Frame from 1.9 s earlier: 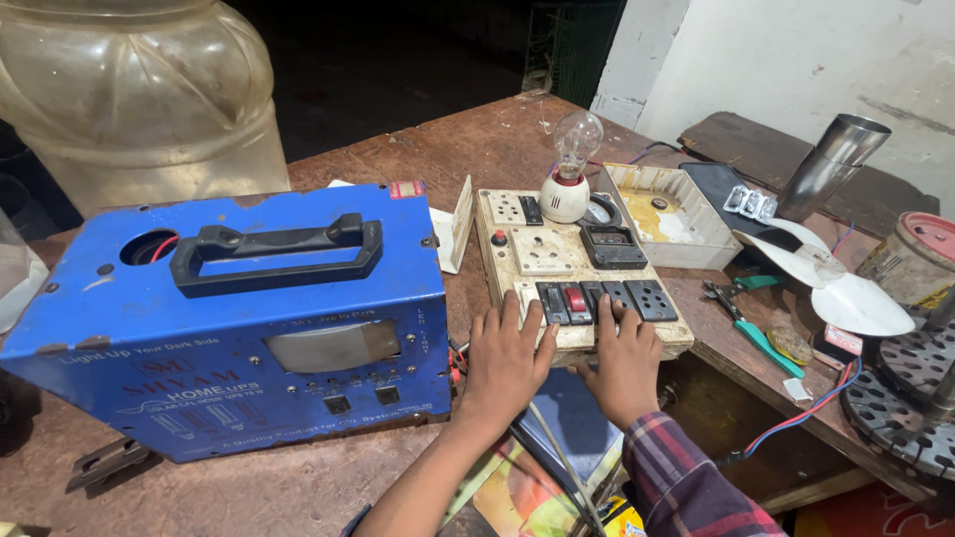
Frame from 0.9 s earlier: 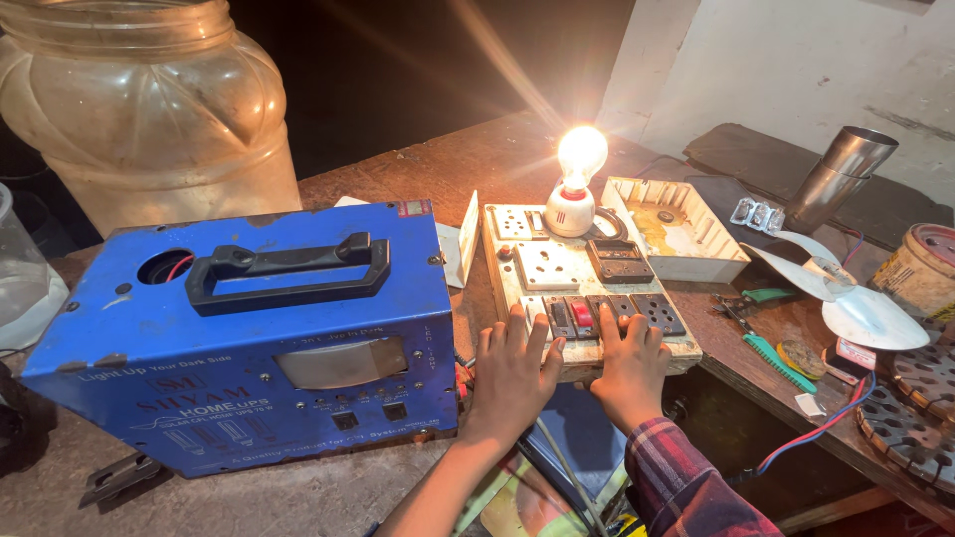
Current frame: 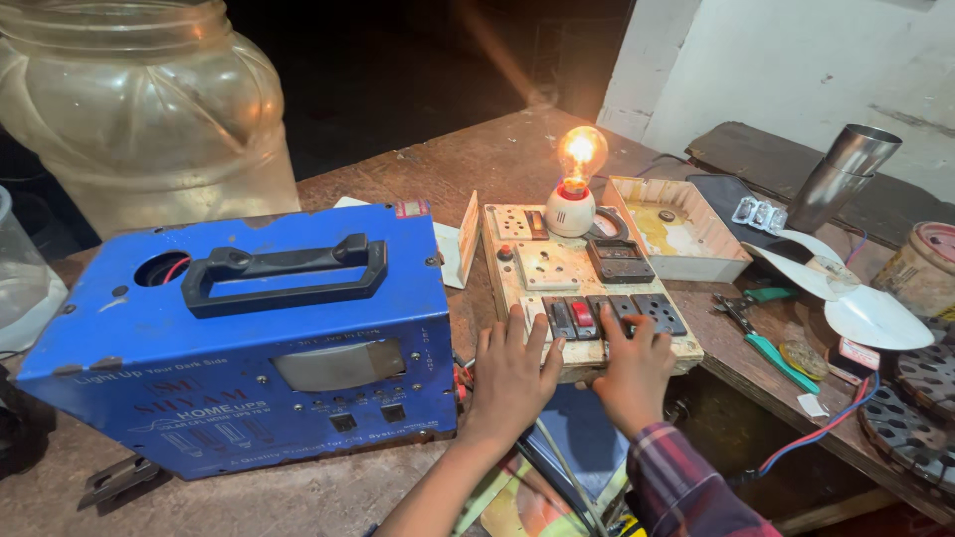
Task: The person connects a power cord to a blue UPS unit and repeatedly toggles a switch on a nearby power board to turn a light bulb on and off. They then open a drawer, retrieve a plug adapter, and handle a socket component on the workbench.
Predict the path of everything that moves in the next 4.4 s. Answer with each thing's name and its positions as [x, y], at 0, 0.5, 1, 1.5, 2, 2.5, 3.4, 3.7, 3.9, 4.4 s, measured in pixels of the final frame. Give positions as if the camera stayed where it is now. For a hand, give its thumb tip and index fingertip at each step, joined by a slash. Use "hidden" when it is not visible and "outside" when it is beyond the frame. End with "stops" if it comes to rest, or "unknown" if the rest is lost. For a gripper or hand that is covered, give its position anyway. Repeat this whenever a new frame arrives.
left hand: [557, 345]/[538, 316] [559, 343]/[540, 318] [558, 347]/[538, 318] [551, 347]/[533, 318] [543, 348]/[523, 319] stops
right hand: [587, 389]/[606, 309] [601, 384]/[606, 308] [586, 389]/[602, 306] [587, 399]/[605, 311] [582, 385]/[593, 306] stops

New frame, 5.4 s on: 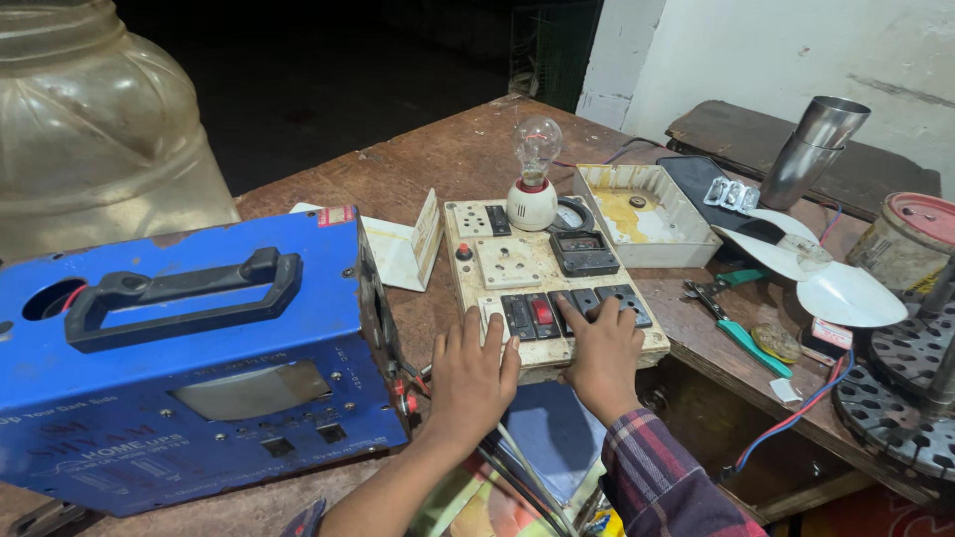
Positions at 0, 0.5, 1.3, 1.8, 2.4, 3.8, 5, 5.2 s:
left hand: [514, 344]/[495, 315] [515, 344]/[498, 317] [517, 347]/[499, 317] [521, 344]/[502, 316] [521, 346]/[503, 316] [523, 342]/[496, 305] [537, 345]/[496, 308] [536, 345]/[497, 311]
right hand: [563, 381]/[560, 298] [569, 381]/[571, 304] [567, 386]/[569, 294] [595, 379]/[573, 301] [573, 385]/[573, 299] [581, 392]/[579, 315] [593, 361]/[573, 296] [591, 358]/[571, 292]

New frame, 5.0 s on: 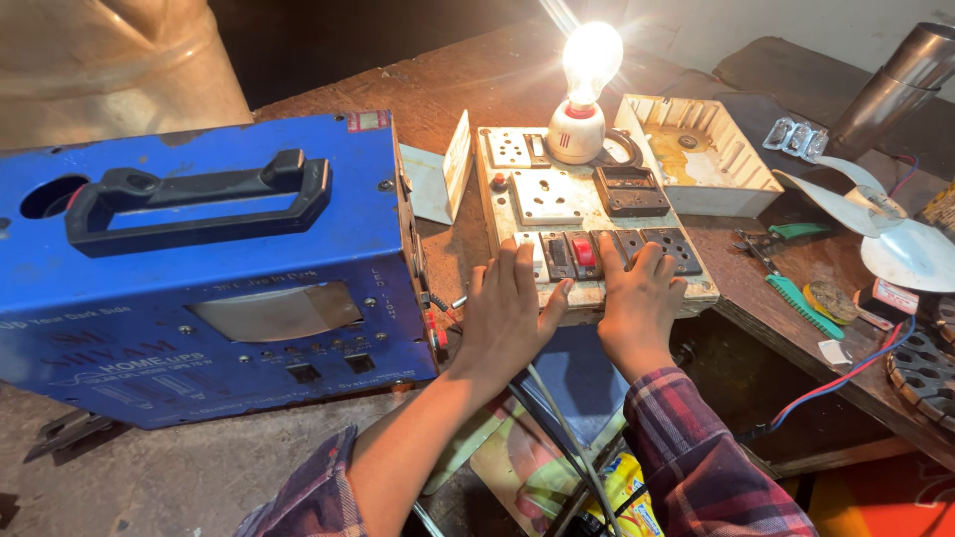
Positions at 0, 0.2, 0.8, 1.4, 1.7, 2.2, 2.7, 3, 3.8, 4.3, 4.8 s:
right hand: [620, 306]/[606, 238] [618, 303]/[604, 234] [595, 337]/[621, 254] [603, 325]/[613, 256] [621, 317]/[605, 245] [621, 289]/[606, 233] [591, 338]/[624, 252] [593, 341]/[617, 250] [618, 313]/[603, 244] [623, 299]/[607, 235] [583, 337]/[616, 251]

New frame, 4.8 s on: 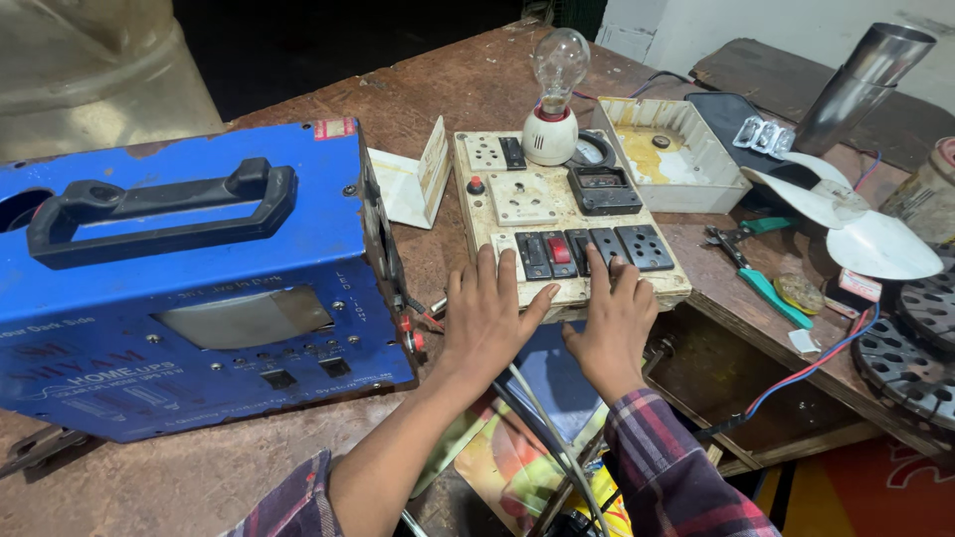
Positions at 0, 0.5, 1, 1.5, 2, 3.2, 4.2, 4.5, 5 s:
right hand: [567, 337]/[595, 251] [589, 328]/[590, 251] [598, 309]/[584, 242] [601, 315]/[586, 241] [579, 329]/[595, 249] [594, 310]/[585, 240] [596, 321]/[581, 250] [590, 304]/[577, 239] [589, 323]/[584, 249]

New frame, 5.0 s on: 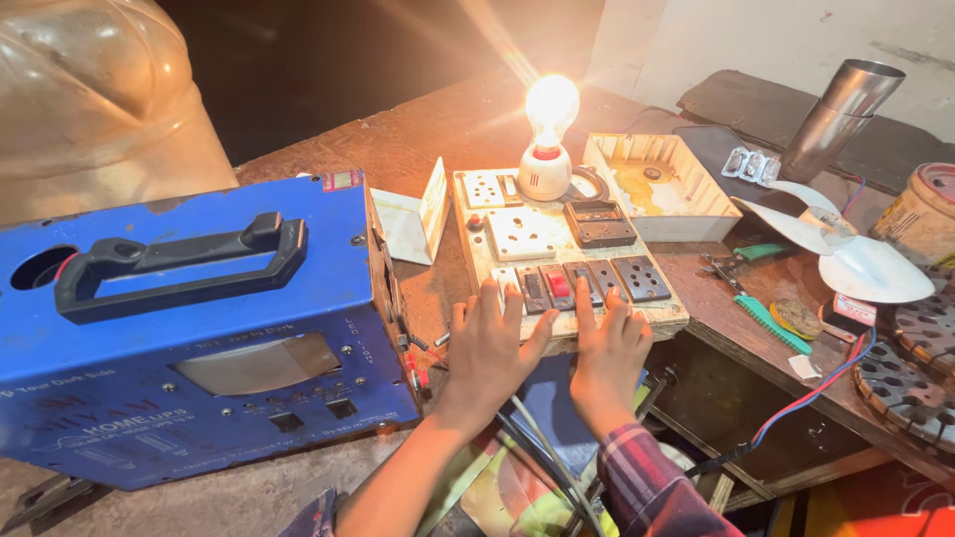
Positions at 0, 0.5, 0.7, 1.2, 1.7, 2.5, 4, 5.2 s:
left hand: [550, 316]/[513, 295] [539, 308]/[509, 273] [549, 313]/[510, 274] [549, 312]/[510, 274] [547, 312]/[510, 275] [547, 313]/[565, 266] [541, 320]/[562, 254] [544, 324]/[567, 255]
right hand: [591, 353]/[582, 280] [597, 346]/[581, 269] [592, 341]/[579, 265] [596, 361]/[593, 278] [582, 361]/[591, 288] [575, 368]/[593, 283] stops

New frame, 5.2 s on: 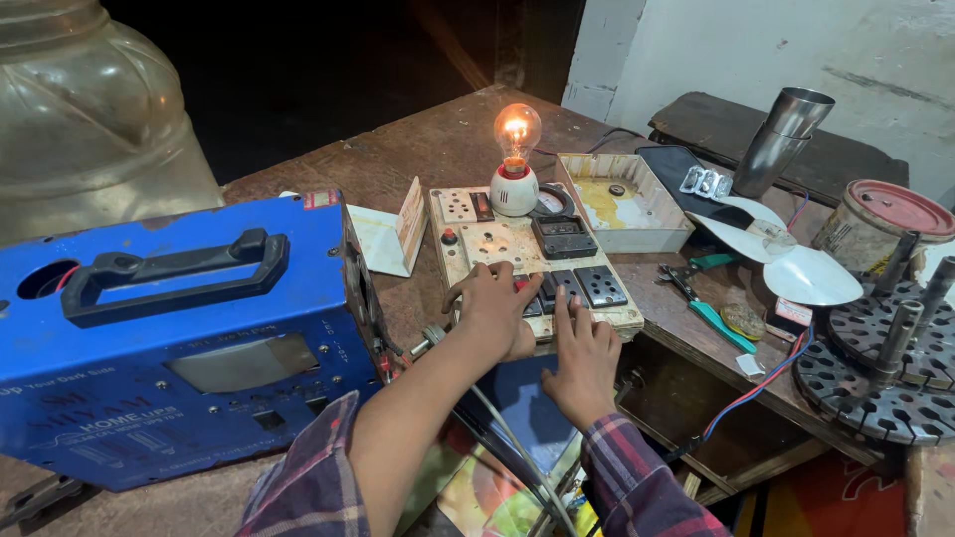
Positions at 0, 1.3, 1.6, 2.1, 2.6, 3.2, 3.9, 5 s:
left hand: [519, 333]/[541, 267] [519, 334]/[536, 276] [519, 328]/[543, 261] [519, 330]/[537, 271] [521, 336]/[527, 286] [521, 332]/[533, 270] [516, 330]/[538, 272] [518, 345]/[539, 275]
right hand: [548, 379]/[562, 290] [549, 369]/[558, 290] [546, 365]/[550, 297] [547, 368]/[552, 290] [535, 356]/[554, 290] [540, 359]/[554, 293] [541, 354]/[552, 295] [542, 364]/[558, 284]

